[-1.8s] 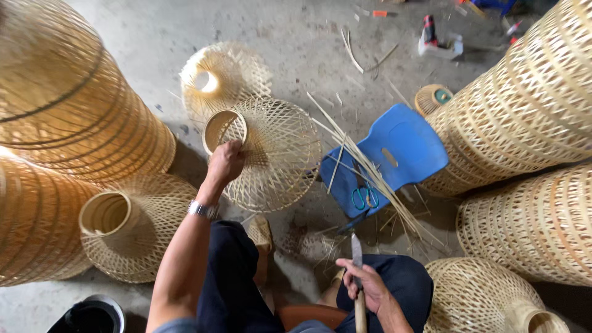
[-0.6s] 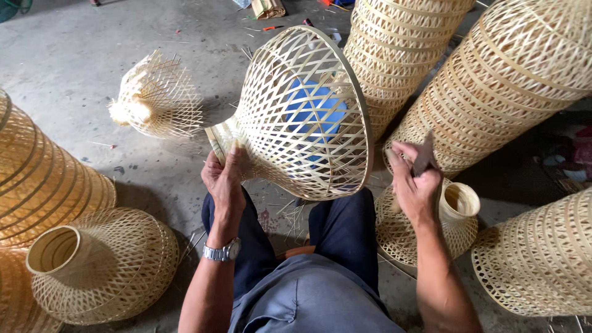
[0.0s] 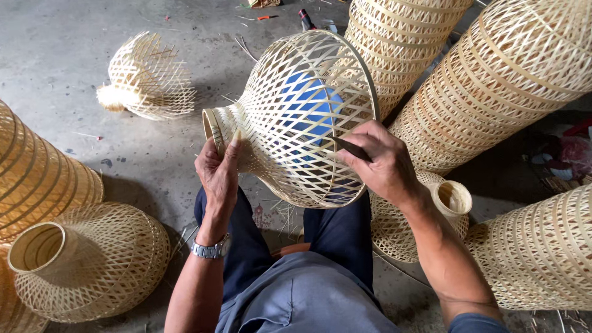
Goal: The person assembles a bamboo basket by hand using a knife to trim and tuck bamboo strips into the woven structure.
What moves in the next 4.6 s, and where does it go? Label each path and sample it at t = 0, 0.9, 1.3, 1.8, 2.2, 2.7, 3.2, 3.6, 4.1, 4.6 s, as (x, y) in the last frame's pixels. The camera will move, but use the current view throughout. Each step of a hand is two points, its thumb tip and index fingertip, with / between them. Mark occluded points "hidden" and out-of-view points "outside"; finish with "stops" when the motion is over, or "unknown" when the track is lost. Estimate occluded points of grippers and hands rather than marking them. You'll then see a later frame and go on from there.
vase-shaped woven bamboo basket: (296, 122) (291, 120) (285, 121) (284, 125) (288, 131) (284, 128) (280, 124) (276, 124) (275, 121) (280, 126)
wooden-handled knife: (375, 160) (350, 165) (344, 176) (368, 166) (361, 147) (359, 158) (349, 160) (349, 158) (358, 157) (369, 138)
left hand: (234, 140)/(237, 134) (247, 142)/(243, 150) (246, 145)/(237, 150) (236, 142)/(229, 152) (238, 146)/(229, 155) (232, 146)/(227, 145) (228, 145)/(224, 147) (224, 147)/(220, 149) (214, 149)/(213, 145) (212, 150)/(212, 143)
right hand: (336, 158)/(344, 146) (320, 158)/(323, 142) (325, 158)/(332, 147) (338, 153)/(346, 139) (336, 166)/(330, 137) (328, 164)/(333, 148) (326, 167)/(316, 136) (316, 158)/(314, 138) (328, 156)/(336, 143) (343, 159)/(340, 126)

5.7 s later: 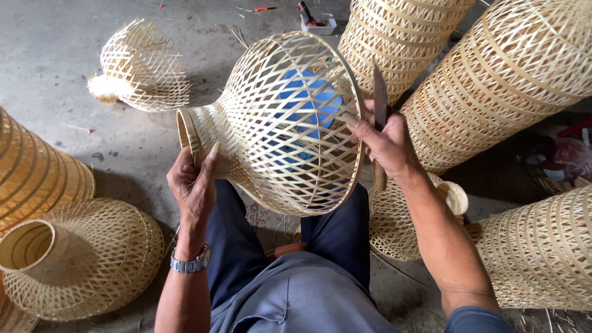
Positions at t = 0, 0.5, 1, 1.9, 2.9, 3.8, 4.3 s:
vase-shaped woven bamboo basket: (282, 125) (279, 115) (281, 107) (275, 110) (291, 119) (274, 102) (272, 101)
wooden-handled knife: (380, 128) (392, 134) (339, 168) (350, 180) (379, 161) hidden hidden
left hand: (214, 151)/(212, 144) (228, 149)/(229, 153) (261, 169)/(245, 148) (277, 179)/(273, 161) (275, 175)/(276, 159) (286, 161)/(282, 146) (291, 162)/(290, 146)
right hand: (349, 126)/(349, 110) (381, 119)/(381, 94) (319, 165)/(327, 123) (308, 176)/(305, 130) (323, 165)/(301, 139) (303, 153)/(302, 130) (335, 148)/(310, 135)

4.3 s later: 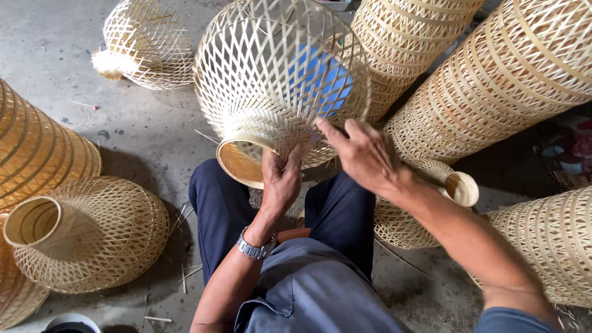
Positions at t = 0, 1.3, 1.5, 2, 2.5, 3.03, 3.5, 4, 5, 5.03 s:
vase-shaped woven bamboo basket: (279, 85) (298, 82) (298, 81) (289, 84) (299, 79) (295, 78) (292, 81) (307, 90) (310, 94) (312, 94)
wooden-handled knife: hidden (358, 175) (362, 176) (347, 172) (331, 167) (329, 165) hidden hidden hidden hidden
left hand: (297, 150)/(296, 133) (297, 159)/(296, 142) (296, 160)/(294, 142) (296, 161)/(297, 147) (295, 163)/(292, 144) (295, 164)/(295, 148) (297, 163)/(298, 146) (284, 159)/(284, 142) stops
right hand: (343, 137)/(318, 123) (314, 160)/(318, 110) (310, 158)/(307, 120) (300, 162)/(295, 132) (306, 162)/(308, 118) (305, 165)/(304, 120) (300, 159)/(291, 126) (443, 85)/(484, 46) (362, 120)/(366, 88) (377, 115)/(384, 81)

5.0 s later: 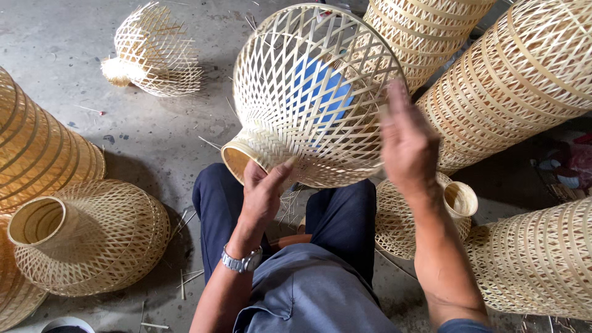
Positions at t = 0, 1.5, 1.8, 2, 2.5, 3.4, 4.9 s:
vase-shaped woven bamboo basket: (314, 99) (318, 95) (330, 101) (327, 99) (322, 108) (320, 113) (317, 103)
wooden-handled knife: hidden (432, 159) (411, 155) (395, 160) (392, 154) (396, 137) (429, 145)
left hand: (290, 163)/(291, 146) (281, 160)/(284, 146) (278, 154)/(283, 140) (282, 156)/(288, 142) (286, 152)/(291, 150) (269, 145)/(277, 133) (244, 140)/(247, 129)
right hand: (376, 119)/(383, 87) (412, 109)/(421, 105) (372, 139)/(383, 130) (345, 147)/(350, 137) (349, 159)/(343, 134) (368, 130)/(371, 123) (392, 117)/(402, 125)

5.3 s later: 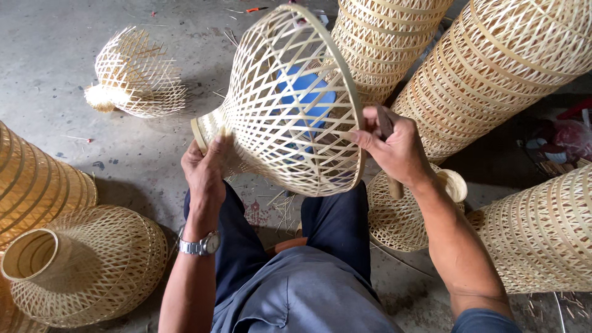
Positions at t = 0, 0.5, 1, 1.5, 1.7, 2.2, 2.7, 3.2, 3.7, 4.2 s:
vase-shaped woven bamboo basket: (289, 106) (277, 96) (277, 91) (268, 100) (269, 105) (276, 114) (276, 117) (276, 118) (276, 115) (274, 120)
wooden-handled knife: (389, 148) (385, 153) (383, 149) (389, 133) (373, 129) (382, 126) (383, 130) (380, 135) (380, 146) (375, 144)
left hand: (219, 136)/(223, 129) (216, 142)/(214, 133) (221, 140)/(216, 129) (200, 126)/(201, 121) (203, 122)/(205, 116) (206, 129)/(207, 121) (202, 133)/(206, 130) (202, 132)/(207, 128) (204, 143)/(207, 136) (203, 147)/(205, 138)
right hand: (351, 138)/(356, 129) (356, 124)/(348, 117) (358, 121)/(351, 123) (351, 131)/(357, 105) (339, 137)/(335, 112) (346, 143)/(344, 119) (343, 148)/(342, 121) (344, 143)/(339, 119) (345, 126)/(350, 105) (348, 121)/(338, 108)

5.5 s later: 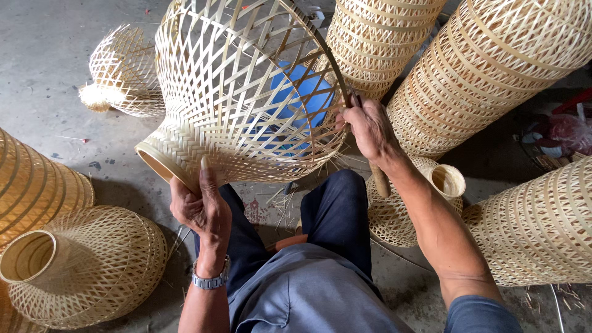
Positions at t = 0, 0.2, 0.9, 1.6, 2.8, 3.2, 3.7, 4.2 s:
vase-shaped woven bamboo basket: (242, 95) (243, 96) (269, 124) (267, 125) (266, 114) (256, 112) (259, 117) (260, 115)
wooden-handled knife: (370, 148) (369, 148) (371, 135) (374, 141) (341, 140) (376, 129) (362, 140) (362, 139)
left hand: (205, 164)/(199, 164) (205, 164)/(201, 165) (201, 149)/(203, 147) (201, 126)/(203, 127) (197, 125)/(198, 127) (185, 130)/(189, 125) (187, 135)/(191, 130) (187, 138)/(190, 131)
right hand: (348, 109)/(340, 119) (347, 111)/(339, 119) (335, 128)/(338, 100) (330, 151)/(326, 126) (316, 149)/(324, 126) (336, 138)/(343, 119) (327, 147)/(331, 116) (325, 147)/(328, 121)

